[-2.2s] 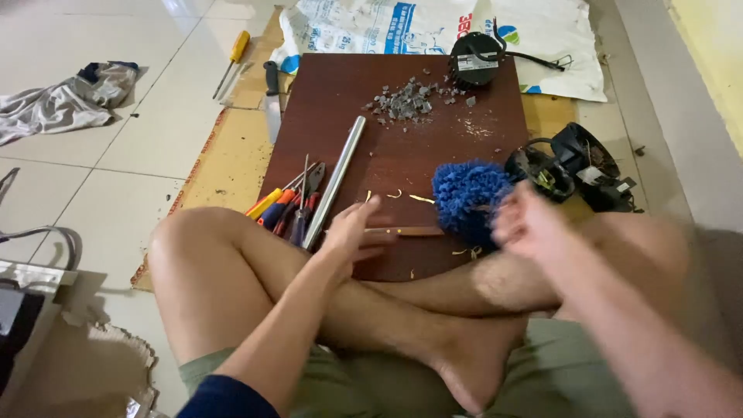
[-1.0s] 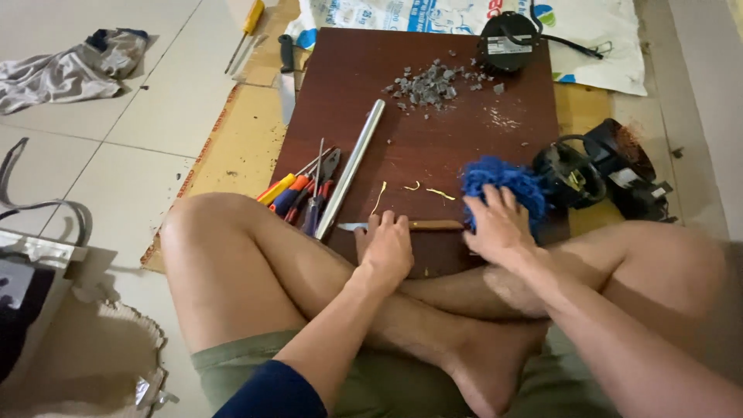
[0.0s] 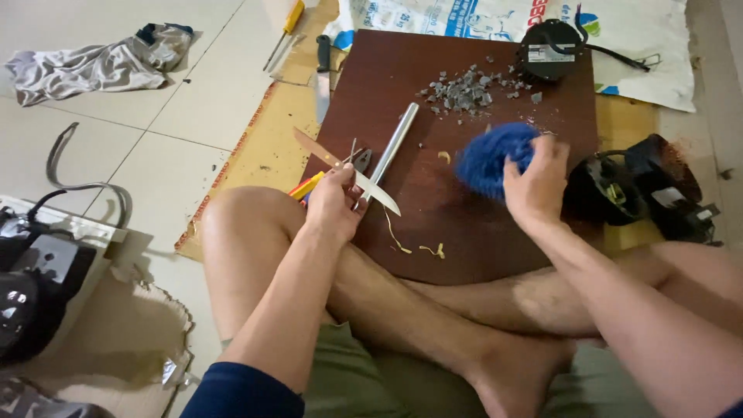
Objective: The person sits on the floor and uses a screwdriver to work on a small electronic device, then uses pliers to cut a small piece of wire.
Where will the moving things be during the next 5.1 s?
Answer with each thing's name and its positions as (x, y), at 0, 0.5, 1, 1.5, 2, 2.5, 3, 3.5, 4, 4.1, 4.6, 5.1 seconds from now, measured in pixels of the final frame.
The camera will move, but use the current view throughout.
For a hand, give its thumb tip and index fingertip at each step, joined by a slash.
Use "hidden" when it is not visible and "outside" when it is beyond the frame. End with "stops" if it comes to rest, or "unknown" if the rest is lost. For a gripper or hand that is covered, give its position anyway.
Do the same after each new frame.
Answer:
blue microfiber duster mitt: (497, 160) (420, 195) (455, 199) (633, 134) outside stops
wooden-handled knife: (348, 172) (353, 174) (363, 176) (371, 176) (376, 181) (388, 202) stops
open round black motor housing with circuit board: (606, 192) (606, 192) (606, 192) (606, 192) (606, 192) (570, 189) (527, 207) (515, 221) (500, 229) (503, 229) (503, 228) (500, 234)
dark purple-handled screwdriver: (371, 189) (371, 189) (371, 189) (371, 189) (371, 189) (371, 189) (371, 189) (371, 195) (433, 301) (439, 291) (467, 302) (475, 318)
left hand: (350, 166)/(346, 170) (355, 168)/(349, 172) (366, 170)/(359, 171) (377, 178)/(375, 176) (381, 186)/(382, 185) (384, 213)/(376, 213) (367, 181)/(360, 182) (360, 187)/(359, 191) (426, 260)/(433, 257) (426, 261)/(434, 256) (431, 269)/(443, 258) (447, 287)/(455, 287)
right hand: (511, 164)/(531, 148) (427, 214)/(415, 200) (477, 242)/(464, 217) (691, 142)/(694, 137) (625, 189)/(605, 205) (575, 209)/(579, 203) (553, 214)/(560, 194) (541, 211)/(536, 188) (501, 221)/(528, 205) (502, 222)/(529, 203) (509, 215)/(533, 196) (510, 223)/(527, 193)

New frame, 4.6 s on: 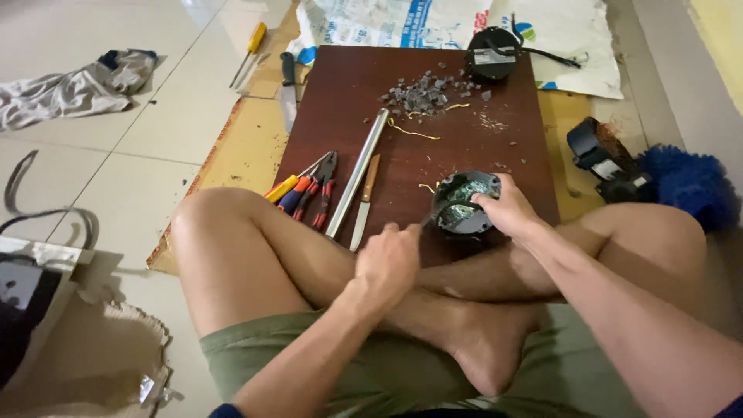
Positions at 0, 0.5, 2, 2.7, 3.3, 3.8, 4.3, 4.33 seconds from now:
open round black motor housing with circuit board: (467, 206) (461, 207) (555, 145) (583, 150) (500, 197) (490, 196) (480, 207) (481, 208)
dark purple-handled screwdriver: (420, 228) (429, 244) (421, 238) (474, 157) (421, 226) (398, 257) (404, 254) (406, 254)
left hand: (404, 248)/(414, 238) (419, 262)/(428, 263) (412, 251)/(430, 246) (427, 189)/(430, 184) (432, 244)/(433, 228) (421, 263)/(431, 248) stops
right hand: (472, 195)/(492, 177) (471, 199)/(484, 172) (562, 150)/(597, 146) (580, 160)/(596, 170) (514, 186)/(534, 187) (508, 185)/(537, 170) (482, 192)/(496, 171) (484, 193)/(499, 174)

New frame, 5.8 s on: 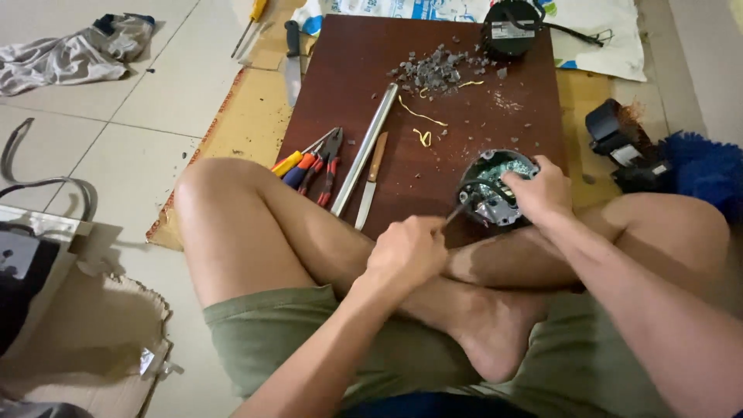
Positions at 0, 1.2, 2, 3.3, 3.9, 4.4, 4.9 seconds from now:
open round black motor housing with circuit board: (498, 188) (502, 191) (521, 174) (509, 184) (504, 188) (498, 189) (506, 186)
dark purple-handled screwdriver: (445, 224) (480, 240) (490, 220) (454, 245) (461, 244) (466, 243) (483, 247)
left hand: (433, 237)/(447, 240) (474, 274)/(475, 264) (482, 243)/(486, 240) (447, 254)/(456, 245) (483, 236)/(466, 221) (467, 266)/(466, 267) (494, 271)/(489, 260)
right hand: (513, 175)/(529, 167) (507, 177)/(536, 159) (534, 168)/(561, 167) (520, 174)/(544, 167) (509, 176)/(529, 165) (501, 175)/(525, 168) (515, 171)/(544, 175)

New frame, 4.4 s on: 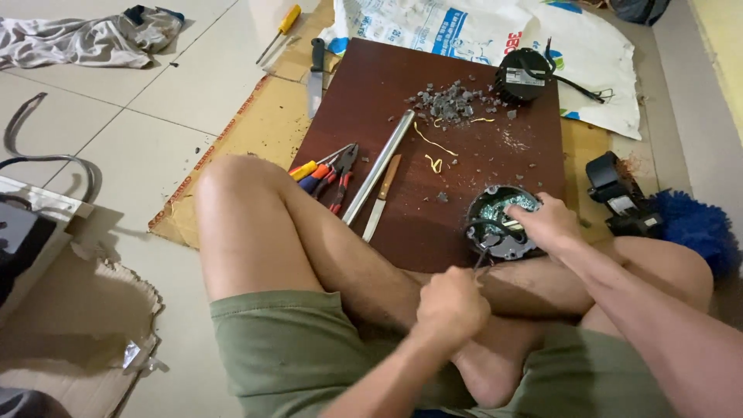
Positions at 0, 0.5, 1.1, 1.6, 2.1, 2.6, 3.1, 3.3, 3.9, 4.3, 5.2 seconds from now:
open round black motor housing with circuit board: (505, 222) (512, 219) (516, 222) (516, 216) (501, 226) (499, 229) (496, 228) (501, 227) (504, 224) (493, 231) (504, 224)
dark purple-handled screwdriver: (475, 269) (490, 276) (483, 267) (479, 263) (457, 254) (443, 263) (465, 260) (478, 268) (484, 268) (448, 257) (460, 260)
left hand: (474, 292)/(472, 293) (500, 300)/(494, 289) (484, 291)/(479, 274) (483, 279)/(484, 271) (461, 261)/(458, 250) (434, 270)/(441, 264) (457, 280)/(462, 274) (490, 286)/(483, 291) (482, 283)/(483, 271) (440, 259)/(443, 253) (459, 278)/(471, 267)
right hand: (510, 209)/(531, 205) (523, 207)/(548, 214) (524, 211)/(551, 210) (528, 211)/(552, 216) (514, 212)/(535, 211) (500, 214)/(513, 196) (500, 210)/(512, 200) (499, 211)/(508, 208) (517, 210)/(531, 209) (483, 217)/(493, 210) (515, 210)/(531, 211)

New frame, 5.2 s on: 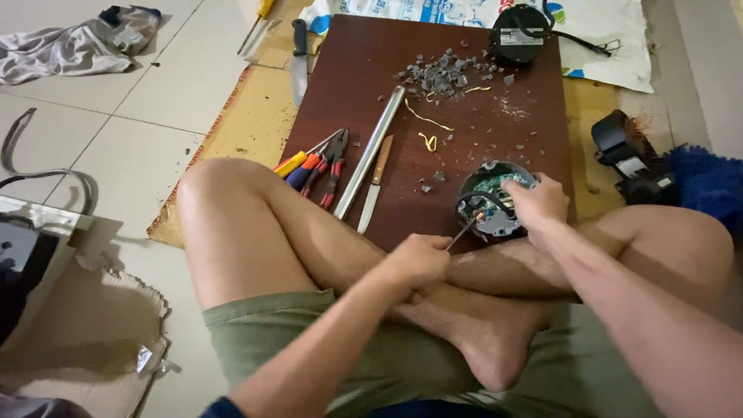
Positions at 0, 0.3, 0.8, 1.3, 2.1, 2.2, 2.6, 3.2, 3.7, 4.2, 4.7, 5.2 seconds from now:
open round black motor housing with circuit board: (497, 201) (485, 209) (490, 201) (489, 207) (487, 204) (487, 206) (506, 191) (509, 188) (508, 182) (515, 184) stops
dark purple-handled screwdriver: (449, 245) (436, 247) (466, 248) (476, 235) (472, 227) (473, 229) (456, 224) (397, 202) (399, 207) (401, 200) stops
left hand: (448, 265)/(461, 251) (435, 253)/(438, 241) (469, 260)/(460, 252) (471, 242)/(470, 231) (464, 255)/(457, 233) (462, 253)/(456, 230) (442, 225)/(441, 217) (398, 221)/(397, 211) (399, 226)/(392, 217) (411, 211)/(406, 209) (333, 166)/(316, 160) (343, 163)/(318, 171)
right hand: (507, 186)/(524, 185) (485, 190)/(504, 178) (506, 186)/(521, 182) (497, 190)/(521, 192) (502, 189)/(523, 190) (502, 190)/(525, 190) (524, 174)/(534, 180) (489, 182)/(486, 196) (497, 175)/(485, 176) (495, 180)/(493, 180) (498, 180)/(488, 180) (494, 187)/(485, 183)

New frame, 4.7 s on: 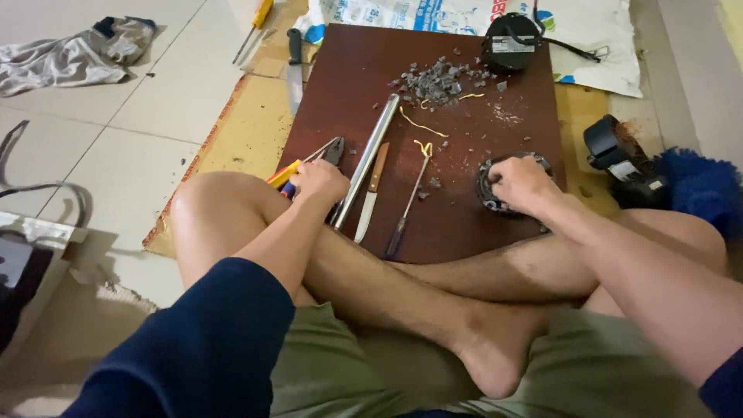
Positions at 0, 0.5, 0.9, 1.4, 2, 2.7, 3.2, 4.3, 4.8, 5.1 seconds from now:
red and black pliers: (326, 172) (328, 173) (337, 170) (420, 213) (390, 176) (445, 207) (441, 205) (433, 206) (438, 211) (441, 213)
small piece of wire: hidden hidden hidden hidden hidden (499, 198) (494, 202) (460, 223) stops
left hand: (333, 171)/(316, 165) (343, 168)/(318, 177) (352, 180)/(347, 179) (426, 230)/(427, 227) (401, 202)/(399, 194) (422, 231)/(431, 197) (420, 225)/(421, 204) (465, 231)/(453, 224) (467, 231)/(452, 231) (466, 233)/(456, 235)
right hand: (498, 183)/(488, 183) (495, 190)/(486, 187) (490, 194)/(482, 187) (510, 199)/(496, 195) (513, 199)/(503, 199) (503, 203)/(505, 190) (497, 205)/(502, 194) (468, 224)/(472, 215) (466, 230)/(466, 219) (470, 231)/(467, 220)

